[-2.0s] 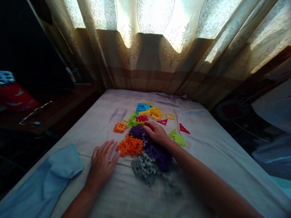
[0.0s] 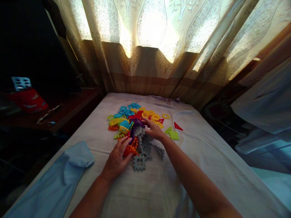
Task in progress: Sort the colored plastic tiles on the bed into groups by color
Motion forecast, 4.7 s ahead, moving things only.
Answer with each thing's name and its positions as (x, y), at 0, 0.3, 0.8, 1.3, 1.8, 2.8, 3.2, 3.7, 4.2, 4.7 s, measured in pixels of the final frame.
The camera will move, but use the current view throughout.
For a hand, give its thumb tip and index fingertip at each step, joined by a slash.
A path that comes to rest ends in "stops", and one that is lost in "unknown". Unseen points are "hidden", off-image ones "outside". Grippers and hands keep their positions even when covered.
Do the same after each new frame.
pile of colored plastic tiles: (137, 130) (136, 130) (133, 132) (130, 134) (133, 144) (136, 135) (139, 134) (138, 137) (135, 138) (141, 143)
left hand: (130, 151)/(131, 138) (132, 150)/(128, 135) (115, 142)/(114, 134) (114, 142)/(109, 132) (122, 141)/(115, 131) (115, 125)/(107, 120) (134, 126)/(129, 124) (118, 111)/(114, 108) (129, 116)/(125, 118) (135, 128)/(132, 121)
right hand: (144, 129)/(142, 118) (158, 115)/(162, 113) (132, 107)/(138, 106) (119, 115)/(120, 109) (133, 139)/(125, 129) (164, 125)/(164, 121) (147, 126)/(148, 126) (150, 111)/(151, 109) (143, 117)/(146, 115) (145, 123)/(142, 121)

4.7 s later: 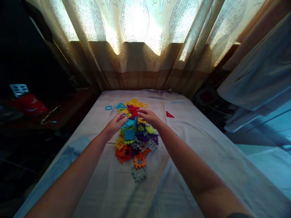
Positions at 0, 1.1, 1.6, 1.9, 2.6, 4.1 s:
pile of colored plastic tiles: (135, 132) (133, 122) (127, 124) (128, 119) (133, 116) (142, 117)
gray square lattice tile: (139, 173) (145, 147) stops
orange square frame tile: (140, 160) hidden hidden hidden (131, 147) (130, 146)
yellow window tile: (120, 144) hidden (107, 134) (110, 130) (105, 133) (104, 131)
left hand: (128, 119)/(126, 114) (130, 141)/(121, 128) (131, 147)/(120, 130) (134, 132)/(125, 120) (135, 118)/(127, 111) (129, 108)/(127, 107)
right hand: (136, 114)/(134, 113) (142, 126)/(146, 121) (152, 129)/(152, 124) (157, 132)/(155, 128) (155, 132)/(153, 129) (160, 131)/(156, 129)

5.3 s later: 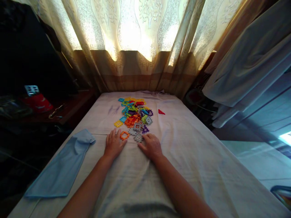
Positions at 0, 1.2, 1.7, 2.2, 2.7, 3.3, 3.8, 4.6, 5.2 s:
gray square lattice tile: (138, 138) (138, 138) (143, 135) (157, 135) (165, 134) stops
gray square plastic tile: (149, 121) (149, 121) (149, 121) (149, 121) (149, 121) (149, 121) (149, 120) (167, 128) (166, 128)
right hand: (140, 143)/(141, 137) (139, 144)/(141, 139) (147, 137)/(145, 139) (163, 133)/(162, 138) (172, 132)/(172, 135) (174, 126)/(177, 124) (151, 123)/(153, 119) (169, 126)/(169, 126) (166, 125)/(165, 125)

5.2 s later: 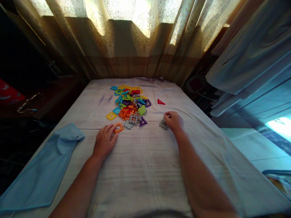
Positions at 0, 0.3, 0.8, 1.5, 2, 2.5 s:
gray window tile: (134, 120) (134, 120) (137, 116) (163, 118) stops
right hand: (165, 116)/(163, 116) (138, 123)/(137, 117) (138, 117)/(137, 117) (167, 113)/(167, 113) (126, 129)/(127, 122) (125, 132)/(125, 129)

